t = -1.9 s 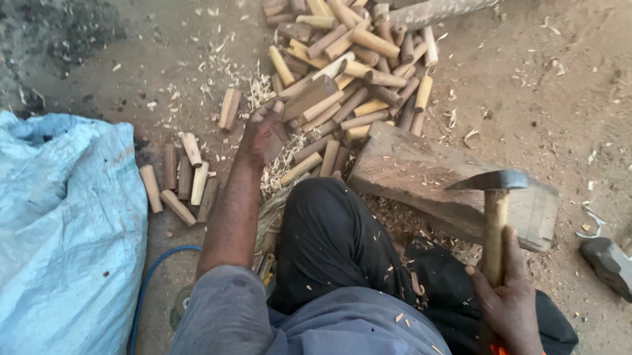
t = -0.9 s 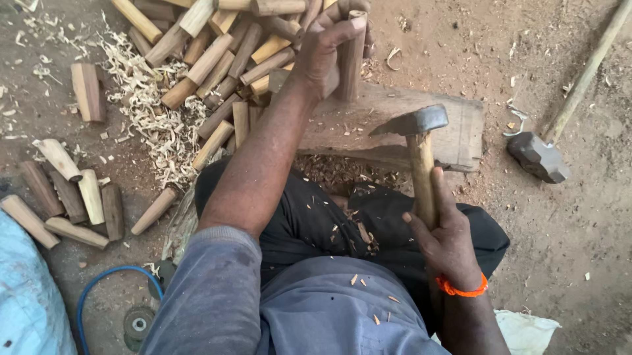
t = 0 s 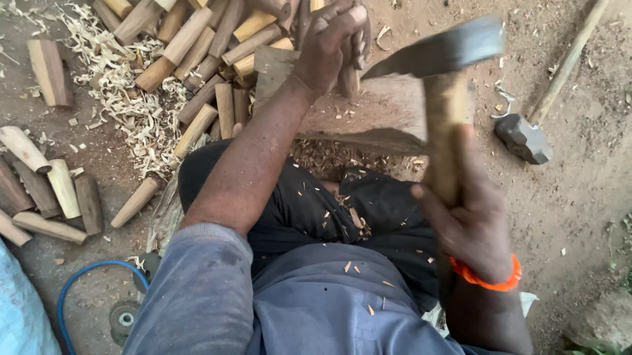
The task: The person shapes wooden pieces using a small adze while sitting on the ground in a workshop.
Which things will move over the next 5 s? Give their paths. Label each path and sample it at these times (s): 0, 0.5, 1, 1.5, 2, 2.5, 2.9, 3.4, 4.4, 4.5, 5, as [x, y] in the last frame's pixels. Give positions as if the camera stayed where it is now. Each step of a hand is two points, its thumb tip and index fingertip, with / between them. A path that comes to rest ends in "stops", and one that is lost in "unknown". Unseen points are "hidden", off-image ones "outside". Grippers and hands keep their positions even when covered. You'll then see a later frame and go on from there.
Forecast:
small adze with wooden handle: [447, 126] [475, 128] [452, 127] [430, 125] [409, 119] [380, 129] [384, 122] [378, 128] [384, 131] [422, 124] [435, 127]
brown wooden handle piece: [350, 59] [347, 61] [345, 64] [340, 64] [339, 63] [343, 65] [337, 63] [337, 67] [334, 69] [330, 64] [329, 69]
left hand: [359, 19]/[362, 34] [353, 22]/[354, 36] [351, 19]/[356, 33] [351, 24]/[348, 37] [353, 21]/[353, 29] [358, 25]/[351, 38] [355, 22]/[354, 36] [357, 18]/[353, 33] [347, 12]/[349, 44] [340, 13]/[339, 45] [339, 15]/[341, 42]
right hand: [417, 188]/[459, 127] [432, 197]/[496, 133] [420, 192]/[471, 138] [406, 189]/[443, 130] [395, 191]/[418, 134] [387, 195]/[402, 132] [384, 191]/[401, 133] [380, 190]/[396, 127] [382, 194]/[401, 129] [406, 201]/[439, 141] [413, 198]/[454, 139]

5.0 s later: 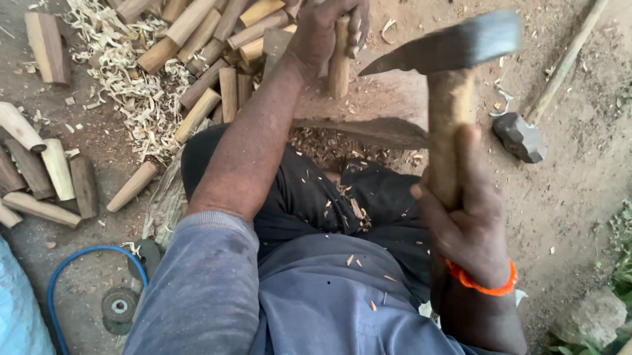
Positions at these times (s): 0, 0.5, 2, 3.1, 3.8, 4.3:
small adze with wooden handle: [449, 120] [430, 117] [475, 104] [410, 100] [423, 92] [416, 97]
brown wooden handle piece: [340, 54] [348, 49] [360, 40] [365, 35] [359, 31] [361, 29]
left hand: outside/[355, 26] outside/[370, 17] outside outside outside outside
right hand: [421, 192]/[469, 133] [407, 182]/[445, 123] [413, 175]/[428, 119] [415, 175]/[436, 108] [421, 170]/[446, 108] [406, 168]/[441, 108]

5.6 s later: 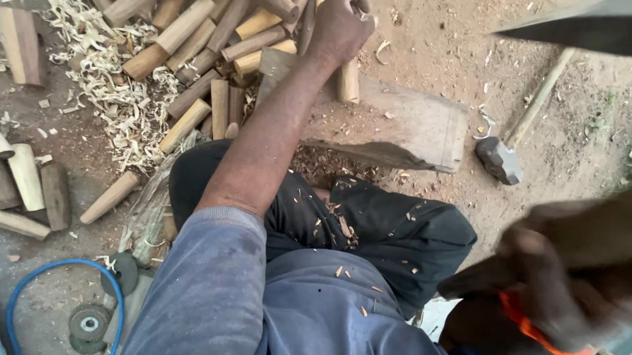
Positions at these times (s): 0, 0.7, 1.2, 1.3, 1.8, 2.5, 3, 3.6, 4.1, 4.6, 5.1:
small adze with wooden handle: [602, 217] [405, 126] [603, 180] [605, 181] [596, 170] [596, 172] [609, 193] [497, 139] [509, 128] [458, 127] [454, 130]
brown wooden handle piece: [349, 65] [349, 71] [341, 61] [343, 60] [340, 58] [345, 63] [339, 61] [338, 61] [340, 57] [333, 59] [334, 58]
left hand: [368, 23]/[363, 15] [370, 17]/[363, 12] [373, 14]/[356, 6] [369, 16]/[356, 6] [363, 17]/[353, 7] [375, 12]/[357, 15] [366, 31]/[361, 4] [362, 29]/[360, 5] [370, 11]/outside [358, 20]/[347, 6] [352, 21]/[346, 4]
right hand: [460, 235]/[448, 234] [404, 186]/[423, 137] [480, 227]/[546, 185] [464, 208]/[519, 165] [451, 195]/[505, 150] [436, 208]/[495, 154] [445, 211]/[494, 156] [422, 200]/[452, 152] [448, 207]/[511, 150] [426, 195]/[479, 138] [418, 203]/[464, 155]

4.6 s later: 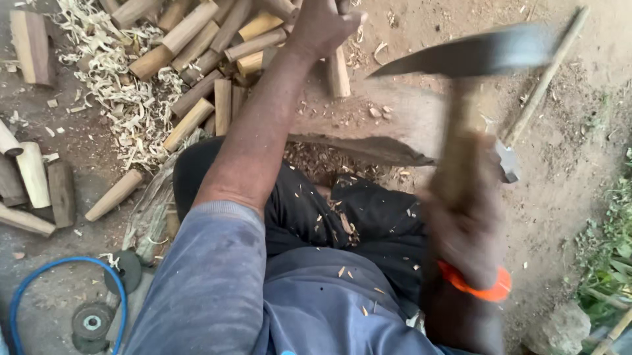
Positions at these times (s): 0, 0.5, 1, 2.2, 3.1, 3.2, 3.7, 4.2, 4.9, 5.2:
small adze with wooden handle: [461, 126] [457, 129] [469, 149] [440, 180] [457, 154] [454, 153] [451, 156] [447, 164] [441, 162] [447, 161]
brown wooden handle piece: [337, 59] [338, 58] [291, 47] [73, 160] stops
tan tapered wooden handle piece: [114, 195] [114, 195] [114, 195] [98, 198] [55, 204] stops
yellow-orange wooden handle piece: [151, 61] [151, 61] [151, 61] [151, 61] [179, 77] [182, 79] [198, 88] [368, 86] [382, 118] [372, 83]
left hand: [363, 20]/[352, 7] [356, 22]/[351, 5] [309, 11]/outside [109, 197]/[93, 186] [171, 53]/[168, 48] [162, 54]/[161, 49] [203, 115]/[189, 74] [363, 93]/[355, 75] [383, 121]/[380, 101] [386, 64]/[386, 52]
right hand: [429, 195]/[482, 138] [421, 203]/[467, 155] [432, 203]/[470, 155] [425, 196]/[427, 209] [429, 195]/[473, 157] [426, 192]/[468, 154] [423, 200]/[466, 161] [428, 207]/[463, 167] [424, 205]/[459, 162] [429, 208]/[460, 162]

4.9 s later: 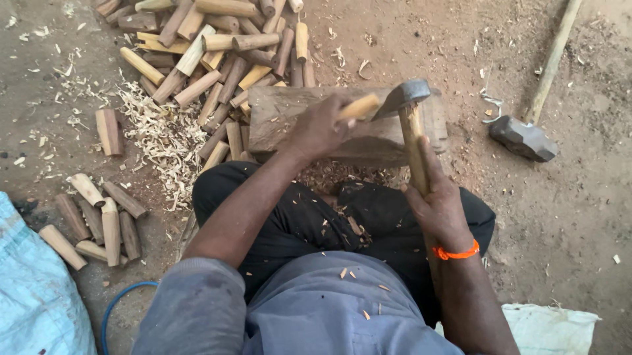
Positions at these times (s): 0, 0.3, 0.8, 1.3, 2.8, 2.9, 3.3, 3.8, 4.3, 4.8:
small adze with wooden handle: [413, 138] [417, 135] [393, 130] [536, 143] [504, 100] [547, 120] [472, 93] [386, 123] [392, 115] [384, 116]
yellow-orange wooden handle piece: [354, 110] [334, 81] [329, 76] [332, 78] [327, 81] [328, 79] [330, 82] [325, 78] [325, 84] [325, 83]
left hand: [351, 112]/[347, 95] [332, 60]/[340, 50] [319, 35]/[331, 41] [334, 41]/[328, 35] [339, 35]/[329, 36] [339, 36]/[329, 34] [339, 42]/[330, 37] [342, 30]/[333, 32] [342, 50]/[337, 33] [341, 48]/[338, 32]
right hand: [408, 185]/[429, 133] [412, 187]/[429, 133] [394, 186]/[408, 132] [446, 176]/[482, 141] [426, 192]/[465, 132] [428, 186]/[457, 141] [426, 186]/[468, 116] [394, 182]/[401, 126] [388, 184]/[402, 121] [390, 189]/[399, 132]

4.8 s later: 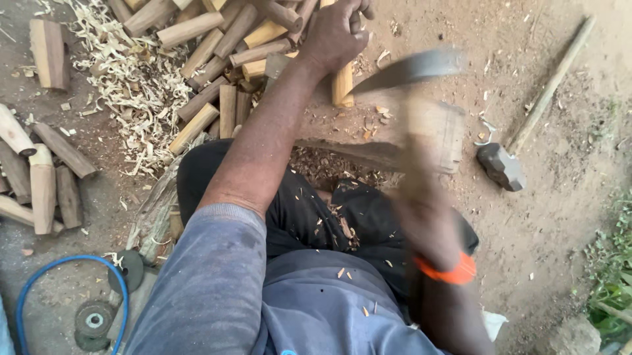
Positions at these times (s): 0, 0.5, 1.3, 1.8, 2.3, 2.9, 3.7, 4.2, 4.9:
small adze with wooden handle: [420, 126] [448, 126] [447, 127] [399, 128] [582, 167] [448, 130] [388, 129] [410, 127] [377, 117]
yellow-orange wooden handle piece: [343, 69] [346, 66] [343, 71] [347, 72] [344, 69] [342, 69] [343, 76] [337, 76] [327, 74]
left hand: [368, 36]/[370, 18] [381, 20]/[360, 11] [363, 29]/[359, 14] [361, 27]/[351, 10] [375, 27]/[353, 23] [369, 24]/[355, 12] [359, 42]/[345, 20] [355, 44]/[360, 29] [336, 50]/[328, 30]
right hand: [403, 198]/[437, 148] [419, 203]/[465, 147] [409, 199]/[454, 142] [398, 199]/[425, 145] [447, 214]/[515, 182] [418, 200]/[443, 151] [387, 198]/[408, 144] [406, 203]/[433, 159] [378, 191]/[397, 136]

